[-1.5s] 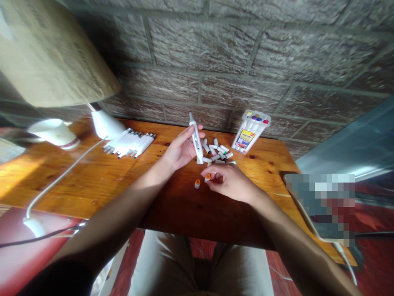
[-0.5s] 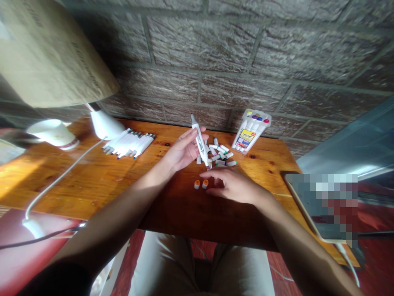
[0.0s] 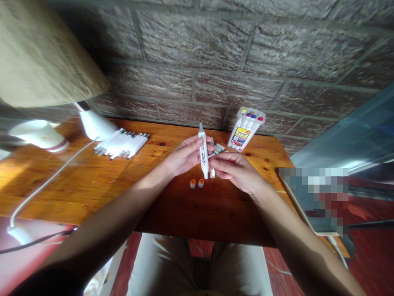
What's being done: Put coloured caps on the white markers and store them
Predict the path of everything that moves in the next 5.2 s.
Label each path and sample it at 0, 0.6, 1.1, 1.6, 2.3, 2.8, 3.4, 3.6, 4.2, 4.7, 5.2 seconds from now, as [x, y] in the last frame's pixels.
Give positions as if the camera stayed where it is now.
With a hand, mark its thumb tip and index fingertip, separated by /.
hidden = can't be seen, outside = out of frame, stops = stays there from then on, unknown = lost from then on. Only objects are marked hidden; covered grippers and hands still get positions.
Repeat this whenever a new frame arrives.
white double-ended marker: [204, 151] [206, 156] [211, 155] [226, 148] [223, 169] [217, 176] stops
left hand: [206, 140]/[210, 140] [205, 142]/[214, 143] [210, 140]/[216, 146] [213, 145]/[222, 144] [216, 151]/[222, 147] [218, 163]/[220, 159] [217, 166]/[221, 161] [218, 165]/[221, 161] [219, 165]/[222, 161] [218, 168]/[221, 163] [217, 164]/[220, 161]
right hand: [212, 164]/[206, 163] [209, 167]/[207, 171] [216, 159]/[213, 169] [219, 152]/[221, 146] [220, 166]/[211, 164] [213, 177]/[203, 174] [212, 178]/[205, 173] [212, 179]/[206, 173] [214, 178]/[206, 173] [214, 180]/[205, 176] [213, 177]/[205, 171]

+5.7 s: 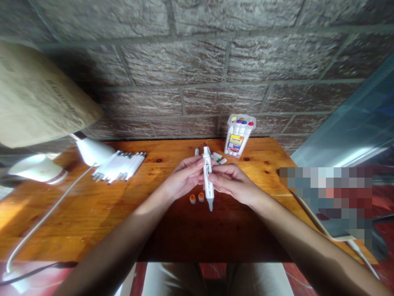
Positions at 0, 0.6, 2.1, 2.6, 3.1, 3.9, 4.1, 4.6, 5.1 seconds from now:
white double-ended marker: [208, 177] [210, 175] [212, 173] [205, 175] [169, 150] [186, 152] [192, 155] [198, 159] [206, 175]
left hand: [207, 163]/[214, 164] [212, 167]/[215, 170] [211, 157]/[211, 168] [212, 165]/[205, 173] [171, 134]/[174, 148] [188, 141]/[197, 147] [195, 147]/[202, 151] [200, 155]/[205, 154] [209, 173]/[216, 176]
right hand: [209, 176]/[198, 177] [211, 171]/[207, 178] [210, 162]/[209, 172] [207, 171]/[204, 180] [214, 163]/[212, 165] [216, 173]/[213, 174] [212, 177]/[212, 179] [212, 183]/[209, 184] [213, 181]/[215, 188]

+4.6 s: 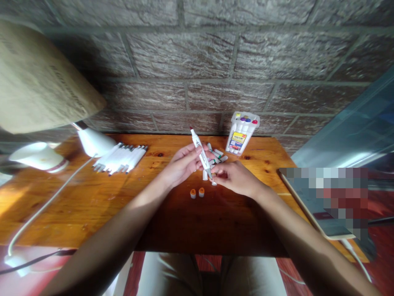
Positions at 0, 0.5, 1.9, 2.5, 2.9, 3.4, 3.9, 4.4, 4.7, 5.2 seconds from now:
white double-ended marker: [201, 154] [208, 169] [202, 162] [214, 176] [216, 173] [213, 173] [214, 174] [216, 179] [217, 178] [218, 183]
orange-tipped white cap: [201, 192] [201, 192] [221, 155] [240, 142] [232, 147] [227, 152] [226, 151] [228, 156] [225, 157] [224, 159]
left hand: [204, 149]/[208, 149] [213, 168]/[218, 172] [208, 155]/[212, 164] [223, 170]/[224, 181] [223, 168]/[224, 180] [224, 171]/[226, 175] [223, 168]/[228, 174] [223, 170]/[231, 175] [223, 174]/[234, 173] [224, 175]/[235, 171]
right hand: [212, 179]/[210, 179] [214, 177]/[216, 183] [218, 162]/[216, 158] [244, 141]/[239, 135] [236, 146]/[231, 138] [228, 152]/[226, 142] [232, 149]/[226, 140] [229, 149]/[223, 143] [227, 151]/[223, 145] [224, 154]/[220, 149]

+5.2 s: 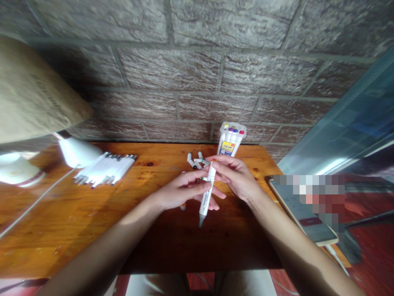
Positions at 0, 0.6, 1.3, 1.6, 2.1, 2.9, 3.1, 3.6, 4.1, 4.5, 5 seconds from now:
white double-ended marker: [207, 195] [209, 189] [205, 193] [208, 197] [204, 186] [205, 178] [208, 179] [216, 185] [223, 178] [224, 174] [226, 177]
orange-tipped white cap: [212, 169] [216, 165] [214, 167] [212, 169] [209, 160] [213, 164] [215, 166] [227, 166] [237, 160] [237, 161] [238, 166]
left hand: [212, 186]/[223, 181] [216, 186]/[222, 182] [215, 189]/[218, 182] [215, 186]/[221, 180] [210, 177]/[215, 172] [213, 182]/[213, 172] [216, 184]/[215, 174] [215, 181]/[213, 172] [217, 183]/[213, 176] [218, 191]/[219, 179] [222, 197]/[219, 187]
right hand: [212, 165]/[208, 159] [219, 158]/[211, 156] [215, 164]/[209, 157] [212, 165]/[205, 159] [217, 159]/[211, 156] [224, 159]/[201, 164] [228, 153]/[200, 167] [229, 147]/[213, 167] [237, 145]/[228, 164] [244, 143]/[229, 168] [240, 146]/[225, 175]

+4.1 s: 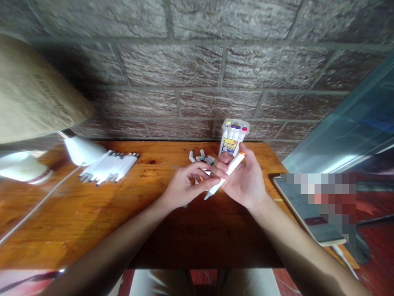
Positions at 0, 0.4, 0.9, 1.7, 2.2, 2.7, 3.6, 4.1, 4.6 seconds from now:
white double-ended marker: [225, 176] [226, 172] [228, 175] [231, 174] [227, 170] [217, 185] [209, 186] [207, 178] [213, 170]
orange-tipped white cap: [239, 158] [239, 158] [240, 163] [246, 159] [238, 158] [221, 160] [215, 162] [213, 156] [222, 149]
left hand: [218, 181]/[215, 174] [220, 189]/[220, 177] [223, 195]/[221, 184] [220, 191]/[218, 178] [219, 189]/[221, 174] [220, 189]/[227, 183] [217, 187]/[219, 182] [215, 178]/[216, 179] [217, 179]/[219, 183]
right hand: [240, 142]/[230, 161] [246, 139]/[231, 165] [243, 143]/[226, 173] [250, 141]/[238, 171] [244, 139]/[228, 166] [224, 152]/[211, 160] [219, 156]/[210, 152] [208, 170]/[202, 162] [215, 160]/[212, 148]

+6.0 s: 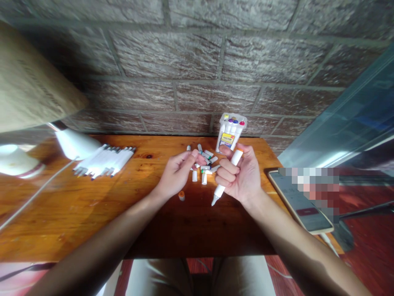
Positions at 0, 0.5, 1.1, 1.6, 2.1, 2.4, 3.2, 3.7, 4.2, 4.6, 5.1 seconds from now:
white double-ended marker: [227, 178] [221, 174] [192, 152] [182, 146] [178, 141] [176, 141] [184, 146] [186, 150] [220, 150] [222, 161] [230, 166]
orange-tipped white cap: [238, 155] [225, 149] [191, 128] [176, 130] [162, 132] [159, 133] [163, 141] [165, 150] [198, 164] [211, 172] [213, 184]
orange-tipped white cap: [182, 196] [182, 196] [182, 196] [186, 188] [208, 154] [207, 153] [208, 152] [213, 150] [242, 136] [234, 150] [246, 149]
left hand: [200, 152]/[205, 163] [209, 162]/[210, 167] [195, 151]/[199, 150] [181, 143]/[185, 138] [179, 141]/[178, 131] [179, 142]/[178, 130] [192, 149]/[188, 144] [197, 155]/[194, 147] [203, 162]/[208, 156] [213, 177]/[215, 178] [216, 181]/[217, 183]
right hand: [236, 141]/[230, 155] [230, 133]/[220, 152] [207, 156]/[197, 161] [188, 193]/[187, 191] [206, 158]/[204, 151] [206, 157]/[205, 150] [213, 148]/[208, 148] [215, 149]/[208, 147] [229, 140]/[225, 142] [244, 134]/[214, 142] [256, 132]/[227, 148]

